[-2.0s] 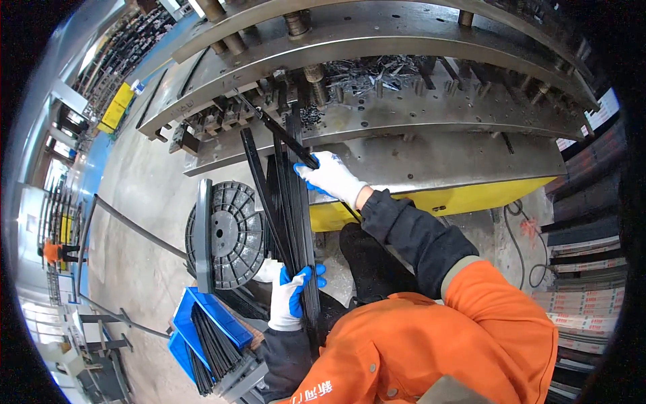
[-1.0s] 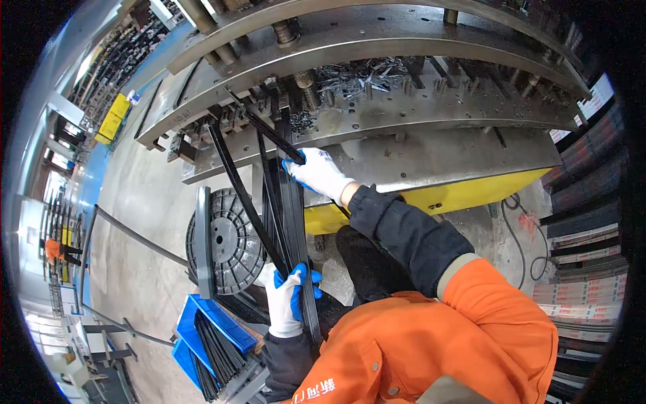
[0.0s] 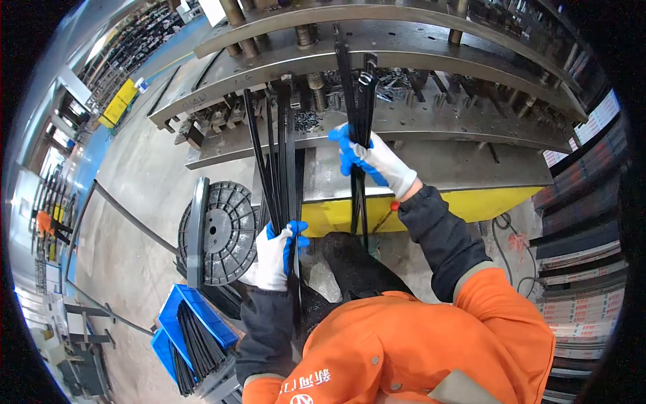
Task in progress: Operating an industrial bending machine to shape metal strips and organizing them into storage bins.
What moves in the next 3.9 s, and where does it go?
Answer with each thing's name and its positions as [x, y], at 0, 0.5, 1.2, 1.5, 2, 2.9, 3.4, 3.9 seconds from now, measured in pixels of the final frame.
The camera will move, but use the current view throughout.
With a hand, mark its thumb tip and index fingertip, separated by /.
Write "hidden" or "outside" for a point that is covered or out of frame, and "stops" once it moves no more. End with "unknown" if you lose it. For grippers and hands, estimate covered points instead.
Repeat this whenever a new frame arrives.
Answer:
bundle of black metal strips: [280, 192] [286, 194] [245, 219] [246, 217] [260, 214] [293, 213] [279, 219] [282, 205]
second bundle of black metal strips: [358, 146] [309, 172] [310, 151] [309, 144] [401, 133] [439, 182] [424, 195] [420, 205]
left hand: [291, 230]/[292, 225] [305, 218]/[306, 212] [272, 239]/[277, 230] [270, 236]/[278, 226] [274, 237]/[280, 229] [310, 237]/[314, 229] [292, 218]/[302, 215] [297, 211]/[305, 208]
right hand: [342, 149]/[334, 146] [303, 184]/[310, 190] [300, 157]/[304, 167] [294, 151]/[293, 158] [407, 98]/[384, 90] [436, 166]/[429, 163] [442, 163]/[432, 154] [433, 177]/[421, 169]

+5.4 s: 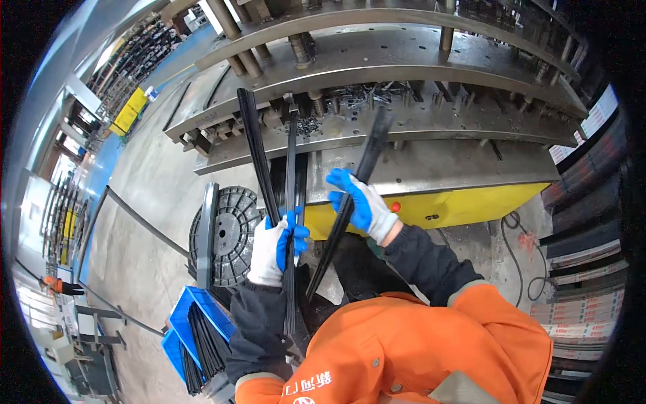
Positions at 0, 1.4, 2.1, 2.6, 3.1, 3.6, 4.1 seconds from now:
bundle of black metal strips: [272, 202] [276, 201] [276, 188] [296, 213] [303, 224] [296, 214] [303, 204]
second bundle of black metal strips: [349, 200] [405, 202] [400, 203] [358, 204] [379, 206] stops
left hand: [290, 221]/[296, 216] [286, 212]/[290, 212] [291, 190]/[286, 185] [312, 233]/[307, 221] [308, 240]/[306, 235] [301, 217]/[304, 219] [302, 214]/[307, 213]
right hand: [346, 176]/[335, 174] [399, 189]/[390, 188] [392, 190]/[383, 187] [355, 176]/[344, 174] [375, 182]/[369, 183] [377, 188]/[372, 188] [371, 192]/[367, 188]

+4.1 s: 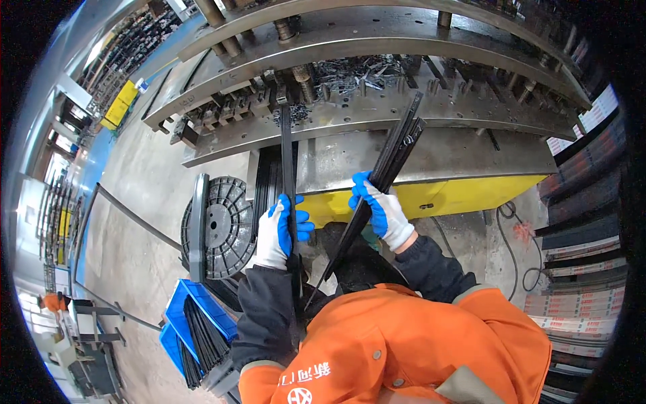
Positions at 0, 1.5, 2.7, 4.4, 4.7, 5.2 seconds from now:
bundle of black metal strips: [290, 197] [277, 200] [265, 201] [334, 229] [360, 239] [334, 123]
second bundle of black metal strips: [371, 197] [378, 198] [388, 191] [371, 224] [368, 232] [334, 123]
left hand: [289, 207]/[294, 206] [273, 168]/[286, 166] [284, 211]/[288, 197] [336, 215]/[343, 216] [356, 230]/[357, 234] [195, 195]/[197, 168]
right hand: [360, 183]/[356, 180] [370, 184]/[367, 184] [397, 163]/[384, 153] [378, 194]/[366, 192] [374, 198]/[362, 189] outside

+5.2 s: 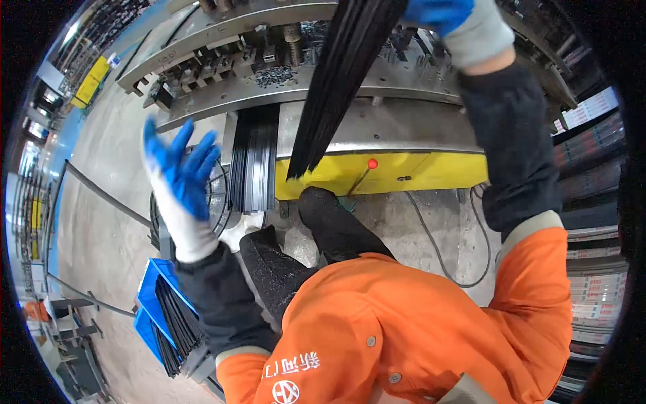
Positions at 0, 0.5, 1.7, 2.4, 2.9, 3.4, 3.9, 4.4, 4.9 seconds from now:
bundle of black metal strips: [348, 61] [348, 27] [292, 174] [292, 178] [288, 179] [241, 176] [221, 188] [216, 198] [229, 181]
second bundle of black metal strips: [348, 61] [348, 27] hidden hidden hidden hidden hidden hidden hidden
left hand: [172, 141]/[175, 116] [214, 201]/[225, 186] [295, 238]/[305, 230] [287, 227]/[297, 224] [294, 226]/[297, 221] [271, 233]/[271, 223] [259, 242]/[260, 231] [256, 249]/[255, 237] [265, 241]/[267, 232]
right hand: outside [338, 16]/[329, 1] [319, 143]/[318, 137] [304, 166]/[304, 177] [304, 169]/[300, 173] [269, 156]/[270, 164] [276, 140]/[269, 153] [265, 118]/[257, 130] [263, 120]/[255, 129]

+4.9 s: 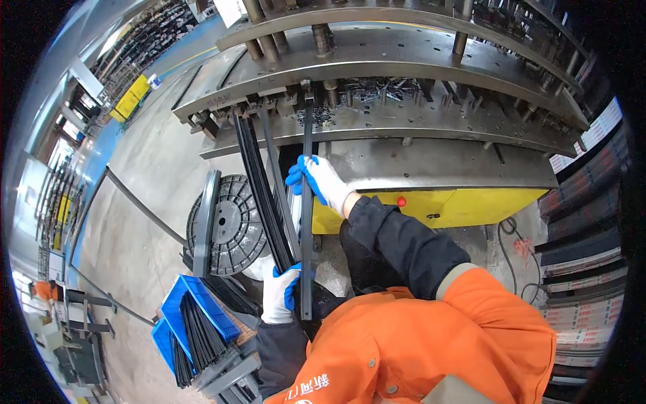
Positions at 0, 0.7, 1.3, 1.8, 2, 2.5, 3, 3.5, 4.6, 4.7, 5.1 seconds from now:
bundle of black metal strips: [271, 212] [303, 202] [293, 211] [268, 222] [270, 223] [269, 222] [278, 218] [284, 212] [269, 220] [260, 223] [258, 225]
second bundle of black metal strips: hidden hidden [322, 162] [319, 146] [319, 147] [316, 149] [301, 150] [321, 171] [310, 145] [317, 148] [317, 149]
left hand: [300, 269]/[302, 261] [322, 245]/[322, 241] [315, 247]/[321, 243] [288, 263]/[297, 253] [291, 264]/[299, 253] [287, 265]/[287, 253] [304, 252]/[301, 237] [308, 253]/[305, 239] [299, 259]/[298, 249] [294, 261]/[292, 252] [287, 263]/[286, 253]
right hand: [304, 160]/[296, 167] [312, 179]/[324, 189] [317, 165]/[323, 174] [313, 149]/[321, 160] [313, 149]/[320, 161] [304, 151]/[303, 161] [299, 164]/[308, 161] [312, 176]/[326, 188] [304, 151]/[314, 164] [304, 152]/[314, 164] [304, 153]/[308, 165]

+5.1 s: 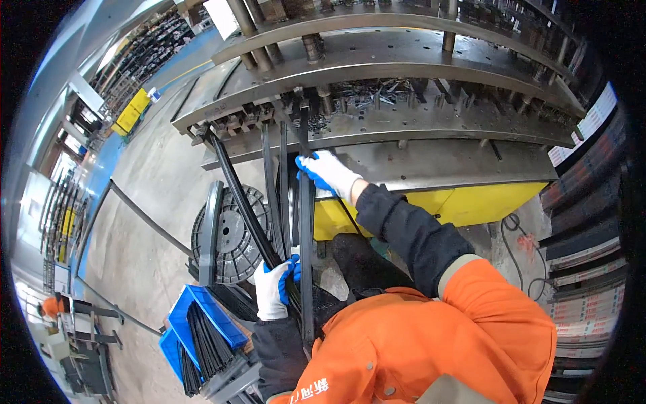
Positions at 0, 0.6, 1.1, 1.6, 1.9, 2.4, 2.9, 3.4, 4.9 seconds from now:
bundle of black metal strips: [258, 232] [281, 226] [285, 223] [241, 246] [247, 239] [248, 239] [253, 239] [281, 221] [239, 250]
second bundle of black metal strips: [313, 157] [340, 164] [310, 174] [307, 157] [308, 156] [307, 157] [307, 169] [327, 170] [306, 154]
left hand: [288, 268]/[287, 258] [306, 249]/[304, 240] [310, 247]/[311, 238] [265, 256]/[269, 248] [271, 268]/[273, 261] [278, 271]/[279, 264] [277, 258]/[278, 253] [304, 233]/[306, 229] [261, 256]/[261, 246]
right hand: [300, 161]/[305, 172] [327, 170]/[332, 173] [301, 181]/[311, 193] [299, 162]/[306, 174] [302, 161]/[301, 174] [298, 164]/[300, 171] [298, 173]/[295, 177] [321, 178]/[331, 182] [298, 162]/[304, 172]

